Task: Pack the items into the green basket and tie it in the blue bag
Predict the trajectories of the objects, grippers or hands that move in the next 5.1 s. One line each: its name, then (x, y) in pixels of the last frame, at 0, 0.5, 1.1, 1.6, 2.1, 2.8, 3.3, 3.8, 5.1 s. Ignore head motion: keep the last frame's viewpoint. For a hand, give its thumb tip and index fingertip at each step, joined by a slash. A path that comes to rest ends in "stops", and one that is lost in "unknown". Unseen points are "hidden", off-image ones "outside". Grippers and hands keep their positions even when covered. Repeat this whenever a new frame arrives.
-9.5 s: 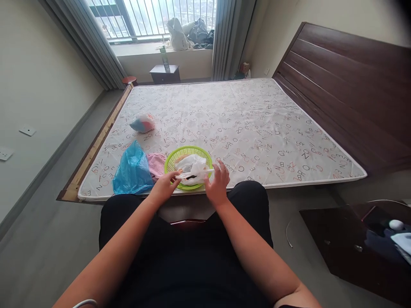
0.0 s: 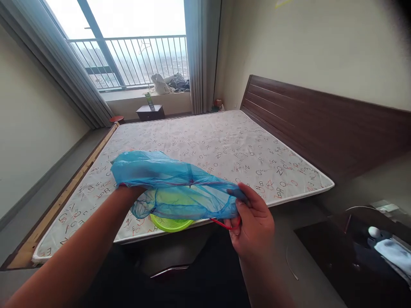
green plastic basket: (172, 214) (172, 214) (172, 214) (172, 214) (182, 207) (206, 195) (192, 202) (196, 203) (167, 198)
blue drawstring bag: (177, 188) (186, 212) (178, 202) (176, 202) (176, 211) (179, 210) (173, 213) (170, 215) (171, 208)
left hand: (159, 167)/(155, 163) (192, 208)/(193, 204) (156, 212)/(164, 197) (162, 225)/(160, 209) (161, 191)/(156, 192) (181, 187)/(180, 185) (175, 183)/(171, 181) unknown
right hand: (235, 198)/(235, 185) (210, 206)/(209, 192) (220, 205)/(218, 192) (206, 192)/(203, 187) (193, 183)/(194, 185) (184, 200)/(188, 201) (196, 183)/(196, 188) (187, 192)/(186, 195) (191, 198)/(187, 193)

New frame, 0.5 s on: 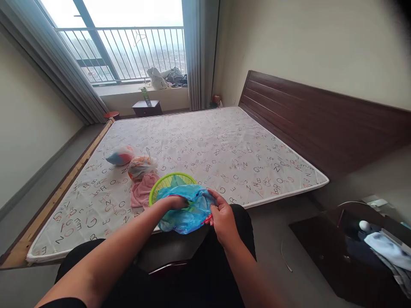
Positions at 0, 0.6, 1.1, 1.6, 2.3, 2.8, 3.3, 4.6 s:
green plastic basket: (172, 188) (172, 188) (172, 188) (177, 207) (191, 203) (181, 205) (182, 208) (167, 201)
blue drawstring bag: (185, 210) (176, 199) (174, 200) (174, 209) (177, 207) (171, 210) (168, 213) (169, 206)
left hand: (191, 206)/(191, 202) (154, 210)/(162, 195) (160, 223)/(158, 207) (159, 189)/(154, 190) (179, 185)/(178, 183) (173, 180)/(169, 178) unknown
right hand: (208, 204)/(208, 190) (218, 203)/(216, 190) (205, 190)/(202, 185) (191, 181)/(192, 183) (183, 198)/(186, 198) (194, 181)/(194, 185) (185, 190)/(184, 193) (190, 195)/(185, 190)

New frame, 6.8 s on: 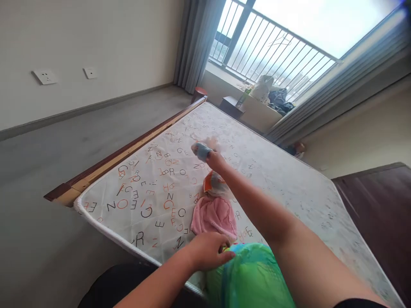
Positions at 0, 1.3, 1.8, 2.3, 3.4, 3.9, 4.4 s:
green plastic basket: (250, 281) hidden outside outside outside outside outside
blue drawstring bag: (252, 275) hidden outside outside outside outside outside
bagged blue and pink bundle: (204, 150) outside outside outside outside outside hidden
right hand: (206, 158)/(207, 159) outside outside outside outside outside unknown

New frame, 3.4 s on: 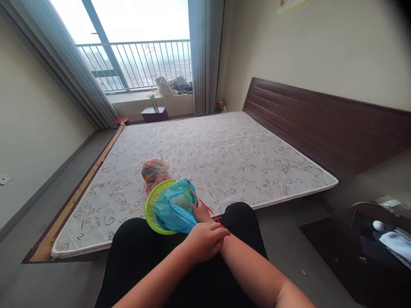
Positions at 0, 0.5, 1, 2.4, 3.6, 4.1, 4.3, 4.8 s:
blue drawstring bag: (176, 207) (175, 202) (166, 208) (157, 229) (152, 221) (163, 226) (160, 227) (159, 228)
bagged blue and pink bundle: (181, 201) (175, 199) (164, 206) hidden hidden hidden hidden hidden
left hand: (222, 238)/(231, 236) (138, 200)/(136, 194) (109, 204)/(115, 206) (137, 201)/(151, 222) (186, 223)/(186, 228) (164, 206)/(170, 211) unknown
right hand: (190, 204)/(191, 201) (205, 179)/(210, 178) (195, 175)/(195, 170) (148, 220)/(150, 210) (161, 202)/(161, 198) (168, 205)/(166, 203) (163, 206)/(166, 206) (162, 214)/(162, 215)

